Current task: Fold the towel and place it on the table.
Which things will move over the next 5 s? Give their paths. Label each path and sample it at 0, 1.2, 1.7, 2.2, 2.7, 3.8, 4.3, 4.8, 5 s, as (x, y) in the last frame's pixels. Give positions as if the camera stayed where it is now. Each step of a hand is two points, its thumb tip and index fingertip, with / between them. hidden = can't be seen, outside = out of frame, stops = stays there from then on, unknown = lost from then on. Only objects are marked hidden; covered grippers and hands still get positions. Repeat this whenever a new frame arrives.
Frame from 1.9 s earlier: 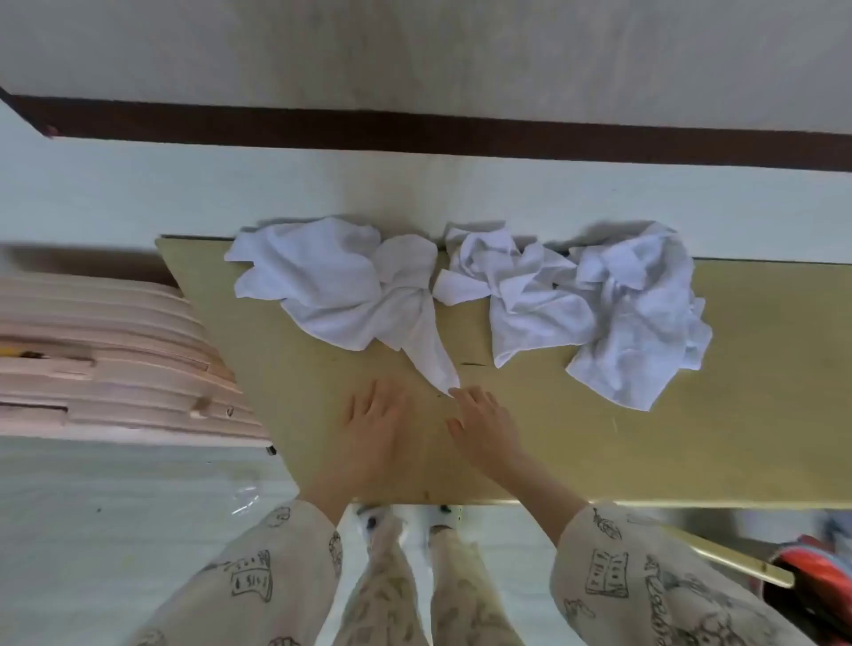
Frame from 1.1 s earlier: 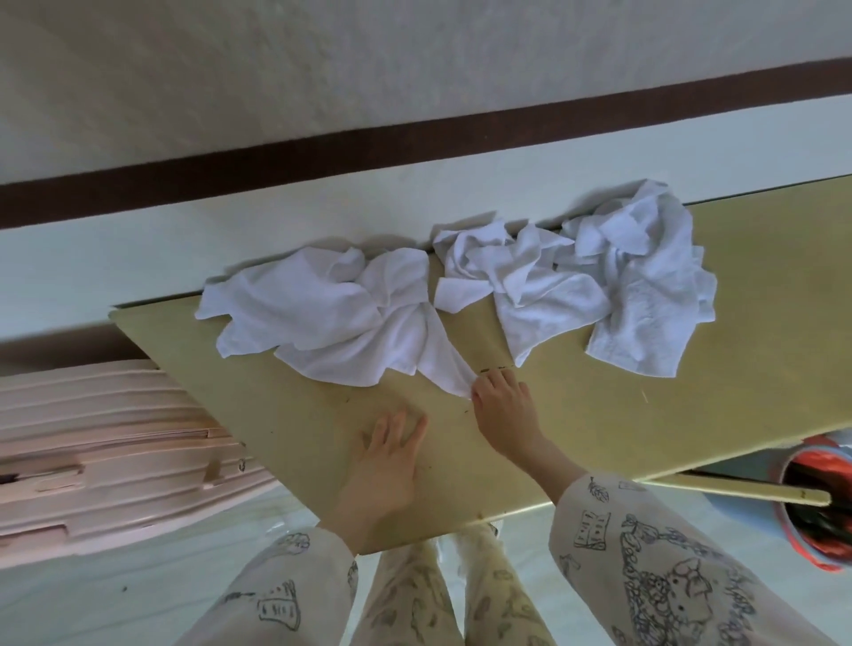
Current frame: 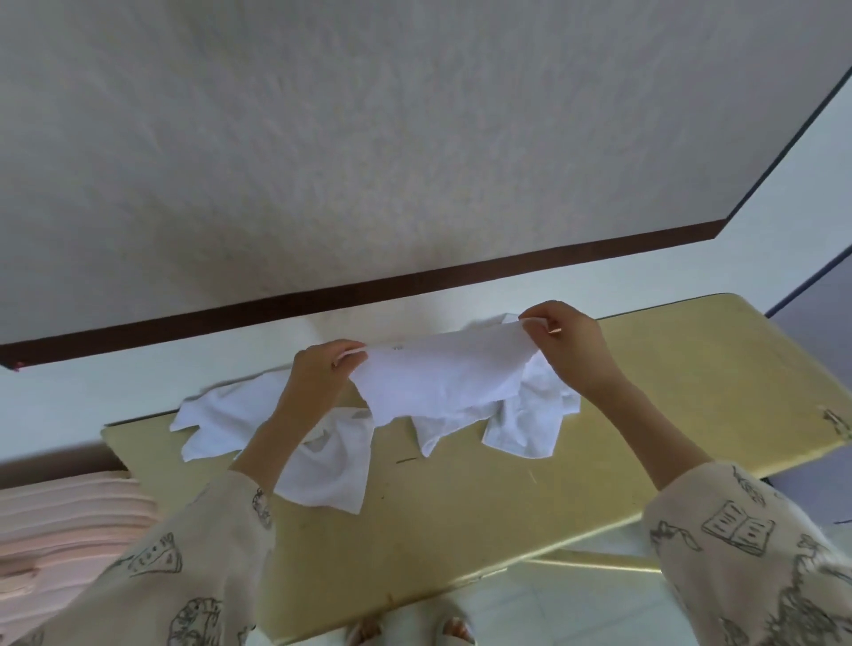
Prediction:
small white towel: (439, 370) (452, 509) (451, 508) (450, 509) (454, 506) (452, 510) (449, 506) (445, 511) (442, 512)
left hand: (358, 350)/(362, 344) (387, 472)/(382, 474) (387, 467)/(380, 469) (385, 464)/(378, 469) (417, 507)/(416, 487) (372, 487)/(369, 497) (417, 503)/(417, 488) (412, 517)/(401, 485) (399, 513)/(390, 486)
right hand: (532, 322)/(520, 320) (512, 472)/(507, 476) (509, 472)/(508, 473) (512, 470)/(510, 473) (496, 492)/(493, 475) (508, 467)/(507, 466) (475, 487)/(477, 467) (465, 508)/(470, 475) (465, 507)/(470, 475)

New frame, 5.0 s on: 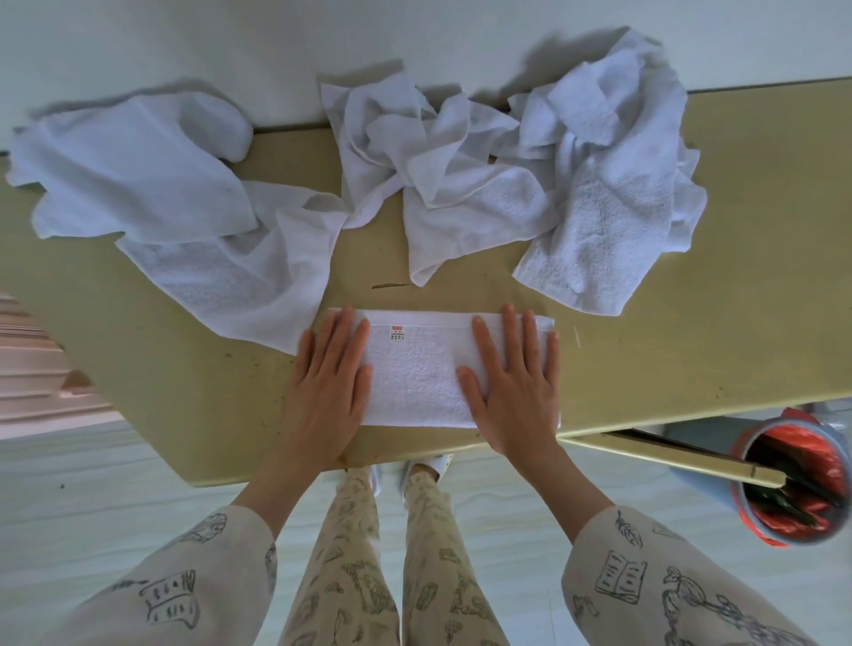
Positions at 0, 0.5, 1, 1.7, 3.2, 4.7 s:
small white towel: (430, 369) (437, 369) (440, 368) (493, 363) (501, 361) (505, 363)
left hand: (366, 361)/(358, 320) (355, 352)/(331, 356) (346, 333)/(335, 339) (513, 325)/(506, 326) (490, 393)/(489, 344) (492, 384)/(496, 342)
right hand: (466, 364)/(483, 321) (466, 364)/(485, 321) (467, 364)/(482, 319) (540, 352)/(517, 357) (545, 349)/(545, 358) (560, 382)/(549, 364)

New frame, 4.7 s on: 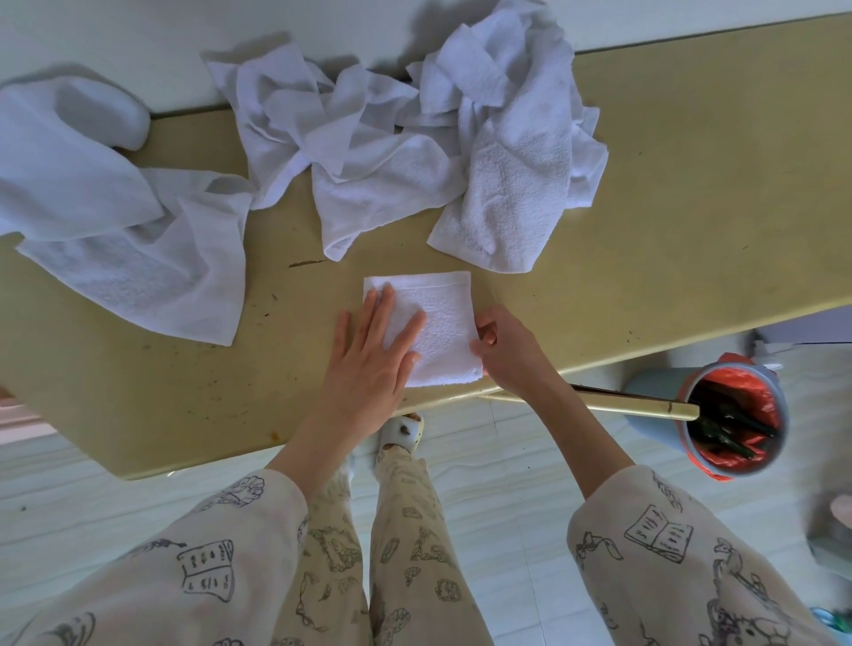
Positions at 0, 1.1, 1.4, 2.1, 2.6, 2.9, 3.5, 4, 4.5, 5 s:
small white towel: (426, 328) (414, 330) (437, 354) (446, 379) (237, 462) outside hidden hidden hidden hidden
left hand: (412, 349)/(416, 309) (401, 336)/(388, 288) (387, 368)/(384, 332) (375, 370)/(383, 344) (69, 521)/(100, 479) outside unknown
right hand: (479, 341)/(470, 326) (432, 322)/(449, 283) (490, 357)/(507, 345) (479, 371)/(479, 382) (263, 397)/(287, 449) outside unknown

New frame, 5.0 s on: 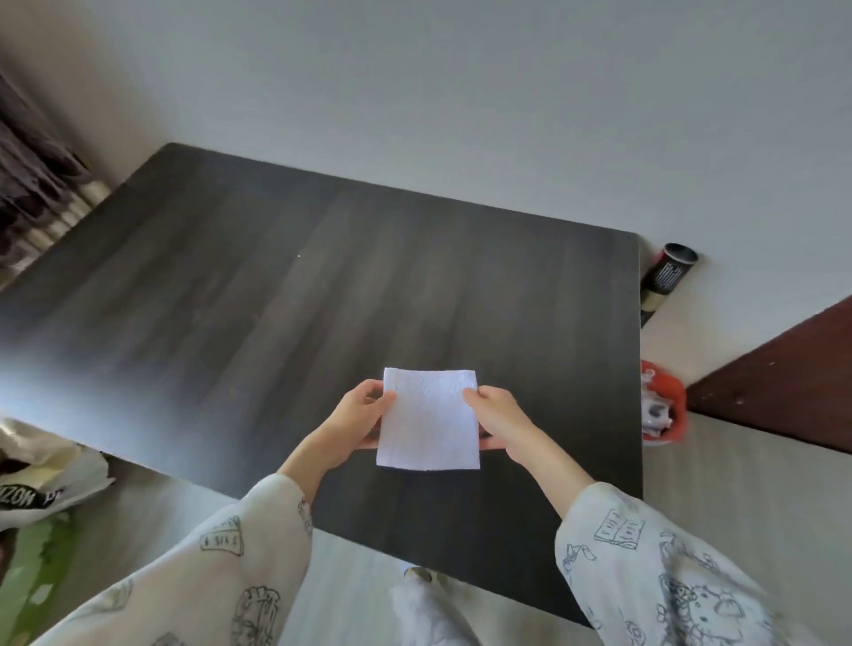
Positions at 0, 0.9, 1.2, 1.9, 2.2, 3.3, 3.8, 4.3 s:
small white towel: (429, 420) (403, 374) (403, 390) hidden hidden hidden hidden hidden
left hand: (393, 393)/(399, 395) (376, 350)/(379, 337) (501, 445)/(509, 432) unknown
right hand: (470, 392)/(459, 405) (470, 403)/(473, 404) (618, 553)/(604, 547) unknown

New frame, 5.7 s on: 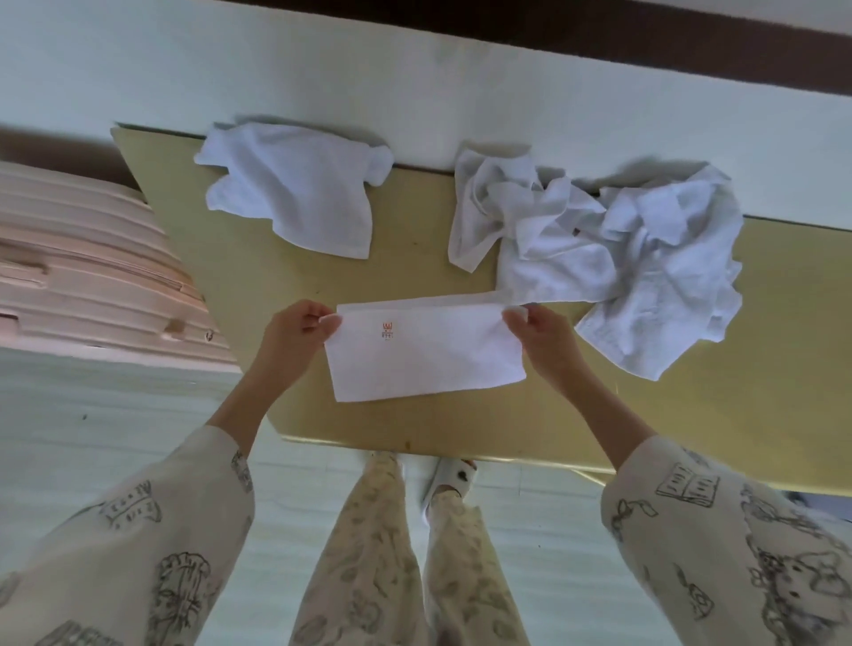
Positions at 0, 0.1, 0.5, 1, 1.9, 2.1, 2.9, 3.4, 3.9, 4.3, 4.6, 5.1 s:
small white towel: (425, 348) (427, 344) (428, 342) (429, 349) (411, 386) (397, 376) (395, 372) (396, 373) (399, 372) (400, 370) (399, 372) (443, 371)
left hand: (337, 318)/(334, 319) (343, 310)/(342, 310) (344, 304)/(345, 303) (348, 322)/(347, 315) (309, 370)/(319, 371) (312, 344)/(318, 350) (356, 375)/(353, 341) (318, 364)/(315, 332) (321, 361)/(301, 338) (328, 355)/(313, 357) (327, 348)/(319, 355) (408, 320)/(410, 330)
right hand: (509, 313)/(516, 337) (509, 298)/(515, 320) (504, 285)/(503, 289) (501, 288)/(499, 293) (511, 354)/(505, 354) (487, 333)/(481, 334) (417, 364)/(424, 328) (414, 367)/(422, 326) (413, 366)/(422, 326) (413, 366)/(422, 326) (413, 366)/(422, 326) (509, 347)/(489, 339)

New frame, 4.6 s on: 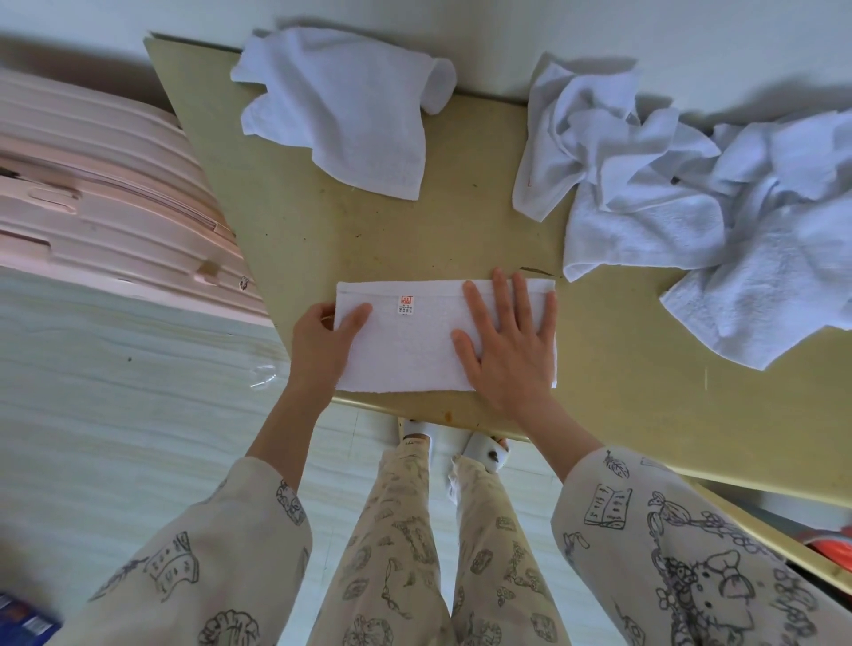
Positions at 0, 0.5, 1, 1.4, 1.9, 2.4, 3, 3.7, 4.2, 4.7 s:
small white towel: (443, 334) (505, 337) (510, 336) (510, 359) (505, 367) stops
left hand: (365, 299)/(355, 307) (465, 269)/(465, 281) (517, 290)/(519, 282) (481, 353)/(466, 325) (484, 307)/(488, 299) (493, 299)/(489, 297) (480, 301)/(475, 300) (529, 360)/(542, 326) (539, 365)/(550, 323) (493, 359)/(489, 312)
right hand: (461, 329)/(474, 284) (582, 314)/(557, 302) (554, 334)/(544, 330) (531, 335)/(535, 301) (565, 330)/(558, 328) (569, 332)/(562, 330) (570, 339)/(571, 337) (560, 383)/(560, 407) (580, 409)/(577, 405) (523, 365)/(540, 327)

